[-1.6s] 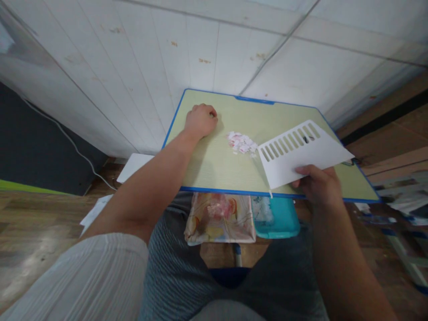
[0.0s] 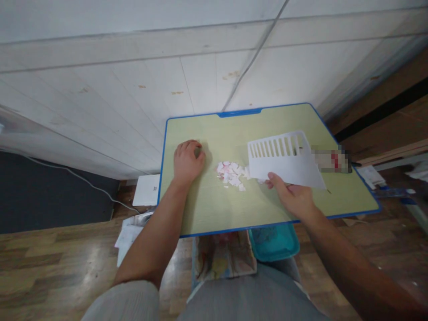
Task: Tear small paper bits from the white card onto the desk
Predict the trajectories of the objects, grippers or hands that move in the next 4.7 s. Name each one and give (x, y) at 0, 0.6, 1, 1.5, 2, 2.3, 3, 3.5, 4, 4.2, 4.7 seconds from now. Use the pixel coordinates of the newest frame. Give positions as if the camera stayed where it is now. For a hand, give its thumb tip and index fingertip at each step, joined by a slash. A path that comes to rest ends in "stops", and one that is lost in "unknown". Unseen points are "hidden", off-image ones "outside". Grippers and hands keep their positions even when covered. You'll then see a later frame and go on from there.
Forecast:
white slotted plastic scraper card: (283, 161) (308, 162) (314, 163) (320, 162) (310, 176) (303, 180) (309, 186) (304, 193) (297, 197) (312, 179) (297, 162)
right hand: (270, 171)/(273, 188) (286, 173)/(292, 179) (292, 175)/(298, 182) (297, 172)/(299, 177) (292, 188)/(298, 197) (290, 192)/(295, 197) (298, 196)/(303, 199) (300, 205)/(302, 203) (285, 208)/(288, 219) (289, 188)/(288, 201) (278, 171)/(279, 177)

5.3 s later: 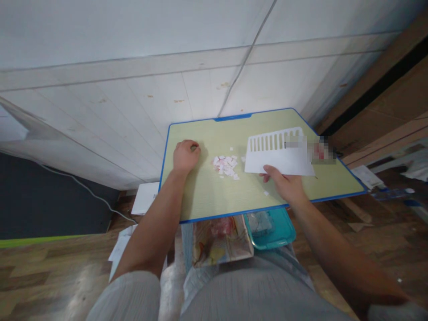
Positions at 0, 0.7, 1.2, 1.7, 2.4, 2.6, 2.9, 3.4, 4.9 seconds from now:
white slotted plastic scraper card: (278, 154) (280, 153) (283, 151) (288, 150) (285, 150) (286, 153) (282, 154) (276, 153) (277, 152)
rectangular white paper strip: hidden hidden hidden hidden hidden (248, 174) (251, 182) (254, 201) (254, 201)
right hand: (263, 165)/(268, 180) (265, 164)/(269, 175) (265, 160)/(267, 171) (271, 158)/(270, 171) (268, 157)/(269, 169) (271, 163)/(275, 168) (271, 165)/(275, 170) (261, 164)/(268, 177) (262, 167)/(270, 183)

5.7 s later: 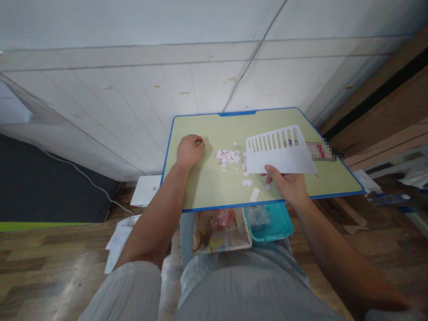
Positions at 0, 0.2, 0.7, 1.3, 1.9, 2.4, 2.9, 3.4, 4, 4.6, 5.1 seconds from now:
white slotted plastic scraper card: (278, 152) (283, 150) (281, 150) (290, 150) (290, 149) (290, 149) (287, 149) (286, 151) (286, 151) (289, 150) (290, 152)
right hand: (263, 166)/(271, 179) (266, 163)/(271, 177) (267, 160)/(271, 175) (270, 158)/(272, 169) (271, 155)/(272, 166) (271, 156)/(271, 167) (269, 158)/(271, 171) (271, 161)/(273, 174) (271, 162)/(274, 170) stops

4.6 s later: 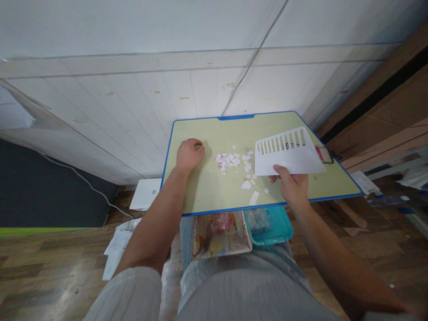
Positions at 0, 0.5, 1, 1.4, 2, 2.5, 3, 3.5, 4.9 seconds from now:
white slotted plastic scraper card: (287, 153) (288, 155) (282, 155) (287, 155) (283, 154) (286, 158) (278, 160) (283, 154) (304, 152)
right hand: (274, 165)/(276, 170) (273, 166)/(276, 173) (269, 165)/(273, 178) (272, 168)/(277, 179) (270, 166)/(273, 172) (276, 170)/(280, 178) (270, 174)/(275, 177) (269, 166)/(273, 175) (283, 161)/(287, 170)

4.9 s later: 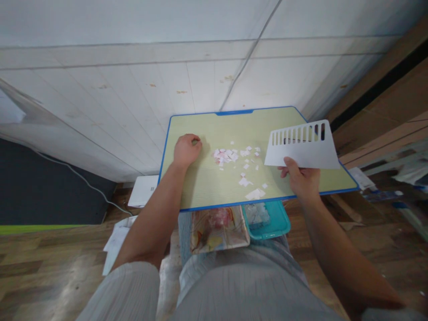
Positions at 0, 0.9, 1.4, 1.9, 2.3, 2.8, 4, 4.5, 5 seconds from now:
white slotted plastic scraper card: (302, 147) (289, 154) (286, 157) (287, 154) (287, 155) (292, 156) (293, 151) (289, 151) (282, 154)
left hand: (197, 143)/(201, 141) (197, 143)/(201, 142) (197, 143)/(201, 142) (197, 143)/(201, 142) (198, 143)/(201, 142) (198, 143)/(201, 142) (255, 192)/(256, 188) (214, 171)/(216, 168) (201, 172)/(202, 167)
right hand: (281, 156)/(285, 165) (276, 164)/(282, 171) (272, 168)/(282, 179) (271, 164)/(277, 172) (271, 167)/(278, 176) (276, 168)/(282, 176) (275, 160)/(278, 172) (273, 163)/(276, 167) (269, 165)/(270, 169)

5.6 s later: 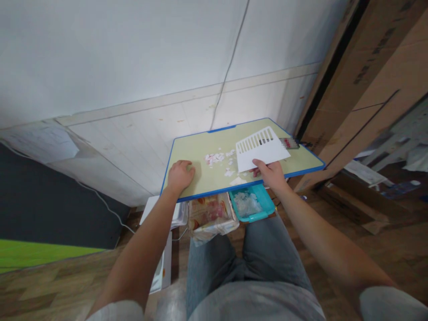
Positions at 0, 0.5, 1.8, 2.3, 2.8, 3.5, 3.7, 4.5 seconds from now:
white slotted plastic scraper card: (260, 150) (266, 156) (263, 154) (265, 158) (276, 151) (272, 155) (266, 152) (260, 159)
rectangular white paper strip: (237, 181) (237, 181) (235, 182) (241, 189) hidden hidden hidden hidden
left hand: (191, 169)/(191, 165) (197, 153)/(197, 150) (203, 152)/(204, 149) (204, 152)/(204, 148) (204, 152)/(204, 149) (204, 152)/(204, 149) (204, 153)/(204, 150) (191, 169)/(189, 166)
right hand: (250, 159)/(253, 168) (253, 169)/(261, 179) (252, 167)/(260, 178) (255, 169)/(265, 178) (263, 162)/(270, 168) (261, 166)/(270, 170) (255, 164)/(265, 172) (250, 166)/(258, 176)

